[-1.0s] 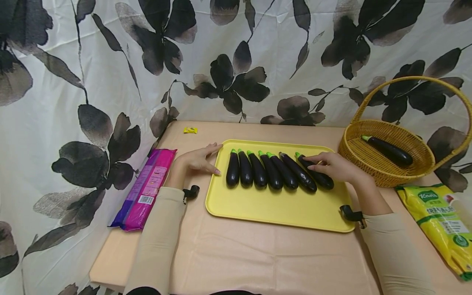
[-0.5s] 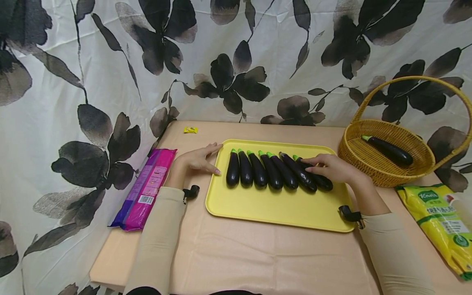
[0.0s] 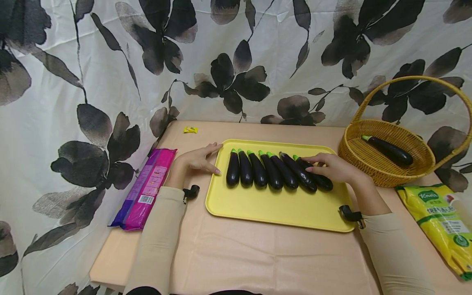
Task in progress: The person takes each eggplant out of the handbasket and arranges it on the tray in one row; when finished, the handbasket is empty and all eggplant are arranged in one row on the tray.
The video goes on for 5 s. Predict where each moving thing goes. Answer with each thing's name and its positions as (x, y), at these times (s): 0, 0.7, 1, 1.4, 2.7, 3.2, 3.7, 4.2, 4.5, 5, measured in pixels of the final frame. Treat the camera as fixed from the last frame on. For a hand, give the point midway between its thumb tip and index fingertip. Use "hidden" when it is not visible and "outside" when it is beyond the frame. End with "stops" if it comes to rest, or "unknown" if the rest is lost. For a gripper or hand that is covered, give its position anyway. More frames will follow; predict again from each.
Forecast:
dark purple eggplant: (389, 151) (389, 151) (389, 151) hidden (385, 149) (380, 153) (378, 150) (376, 143) (371, 141) (358, 139)
right hand: (305, 164) (327, 139) (344, 133) (365, 132) (379, 142) (378, 143) (377, 140) (375, 134) (371, 132) (358, 132)

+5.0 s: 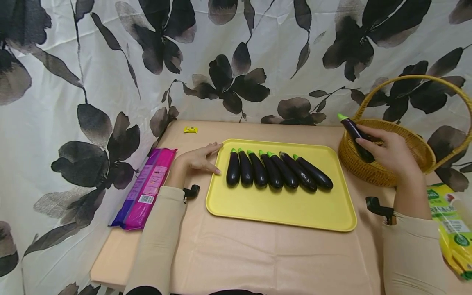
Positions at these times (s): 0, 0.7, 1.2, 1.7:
dark purple eggplant: (358, 139) (332, 152) (328, 164) (324, 169)
right hand: (357, 133) (330, 145) (323, 159) (320, 163)

